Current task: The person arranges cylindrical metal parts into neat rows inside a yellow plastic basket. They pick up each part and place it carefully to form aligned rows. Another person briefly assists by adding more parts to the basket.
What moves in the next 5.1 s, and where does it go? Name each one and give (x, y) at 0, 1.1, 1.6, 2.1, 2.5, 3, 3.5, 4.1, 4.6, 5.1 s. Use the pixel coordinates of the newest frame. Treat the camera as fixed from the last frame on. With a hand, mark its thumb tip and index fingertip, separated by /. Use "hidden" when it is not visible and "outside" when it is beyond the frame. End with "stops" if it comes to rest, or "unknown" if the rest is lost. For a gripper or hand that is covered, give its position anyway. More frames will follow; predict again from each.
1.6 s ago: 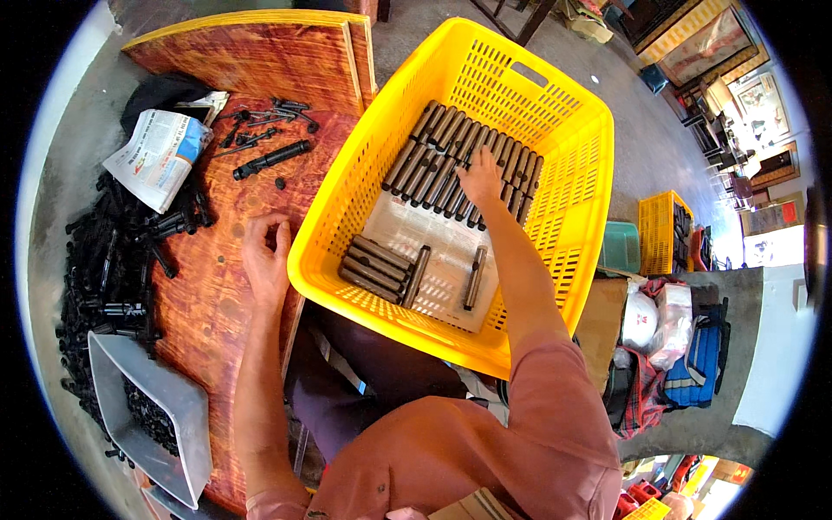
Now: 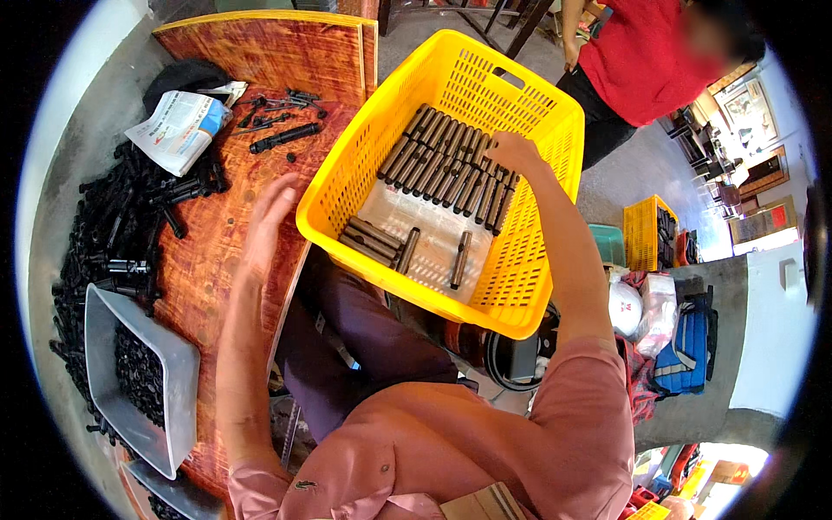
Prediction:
left hand: (292, 191)/(298, 179) (309, 164)/(300, 142) stops
right hand: (490, 156)/(500, 148) (501, 219)/(504, 202) (450, 193)/(467, 172) (448, 197)/(465, 178) (449, 196)/(465, 178) (449, 197)/(464, 179) (490, 200)/(493, 194) (455, 220)/(466, 205) (456, 213)/(471, 205) (456, 213)/(464, 219)

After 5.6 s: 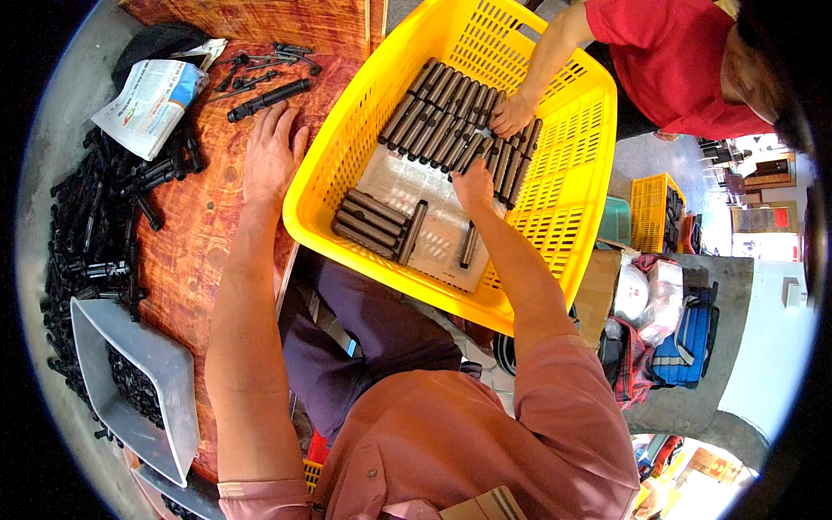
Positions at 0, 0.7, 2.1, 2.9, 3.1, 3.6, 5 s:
right hand: (454, 171)/(475, 167) (452, 177)/(468, 167) (388, 144)/(399, 122) (395, 149)/(393, 129) (395, 153)/(393, 129) (405, 157)/(404, 144) (403, 146)/(402, 136)

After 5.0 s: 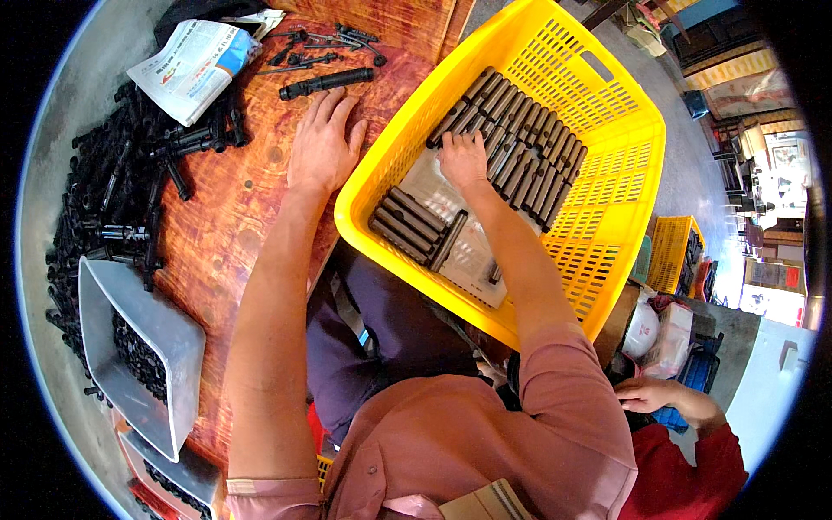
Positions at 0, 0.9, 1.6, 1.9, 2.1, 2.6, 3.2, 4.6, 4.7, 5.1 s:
right hand: (449, 150)/(449, 140) (442, 159)/(449, 149) (482, 142)/(488, 137) (457, 175)/(457, 150) (460, 173)/(460, 146) (457, 155)/(469, 134) (469, 147)/(478, 147) (483, 149)/(496, 145) stops

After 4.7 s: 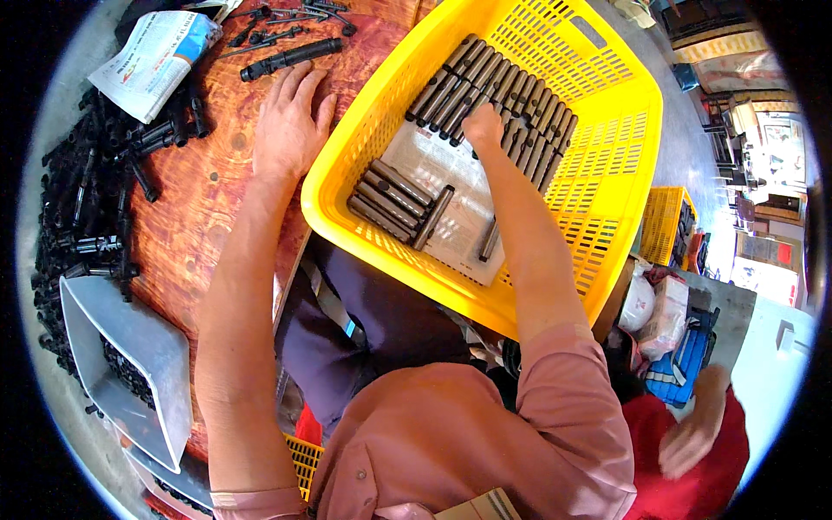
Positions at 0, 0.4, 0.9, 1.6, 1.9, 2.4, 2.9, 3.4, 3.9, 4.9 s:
right hand: (470, 121)/(483, 116) (468, 120)/(484, 114) (499, 121)/(504, 119) (514, 134)/(520, 132) (511, 144)/(519, 142) (500, 137)/(514, 124) (475, 159)/(491, 139) (481, 159)/(481, 148) (456, 156)/(465, 140) (459, 147)/(458, 143)

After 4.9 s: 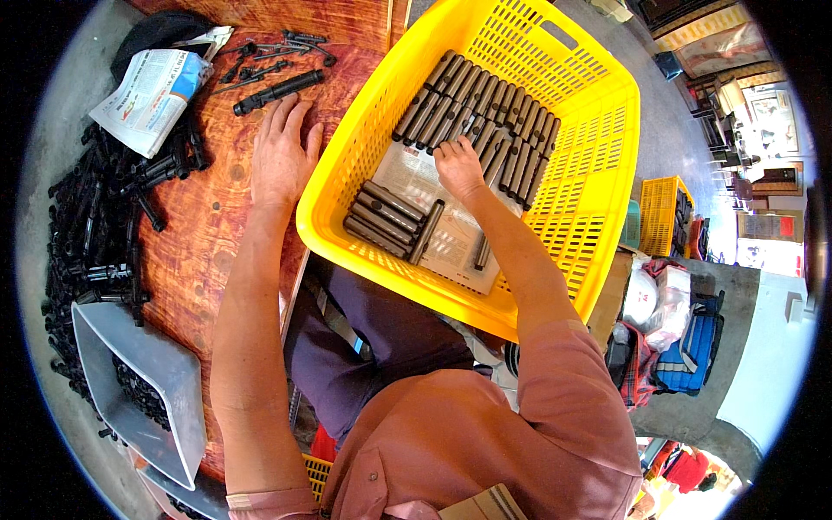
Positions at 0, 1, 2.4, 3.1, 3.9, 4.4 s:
right hand: (447, 161)/(445, 158) (466, 171)/(479, 155) (469, 172)/(486, 146) (481, 174)/(499, 168) (480, 175)/(487, 158) (479, 174)/(486, 159)

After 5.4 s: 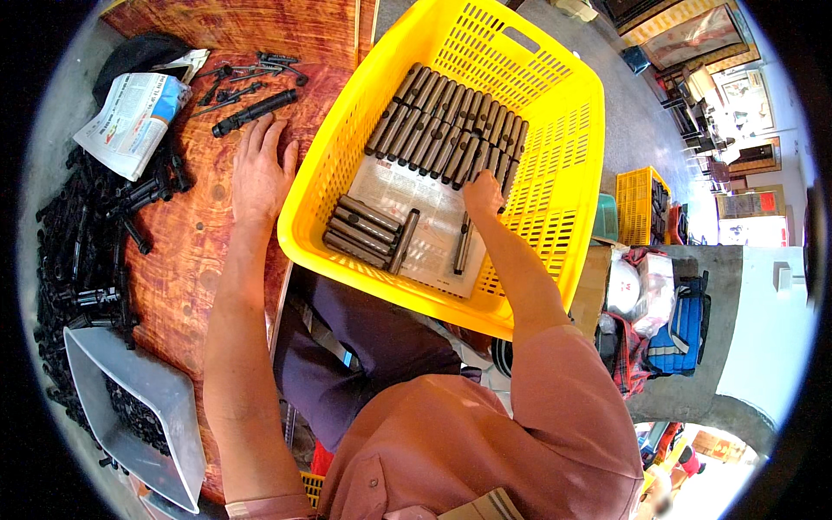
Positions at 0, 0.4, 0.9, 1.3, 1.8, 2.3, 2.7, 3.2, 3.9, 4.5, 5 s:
right hand: (472, 184)/(481, 179) (469, 183)/(479, 178) (453, 188)/(464, 176) (461, 189)/(463, 184) (477, 176)/(481, 172) (482, 182)/(489, 178) (477, 182)/(488, 177) (493, 183)/(502, 181) (490, 185)/(496, 186) (496, 186)/(505, 185) (499, 191)/(508, 191)

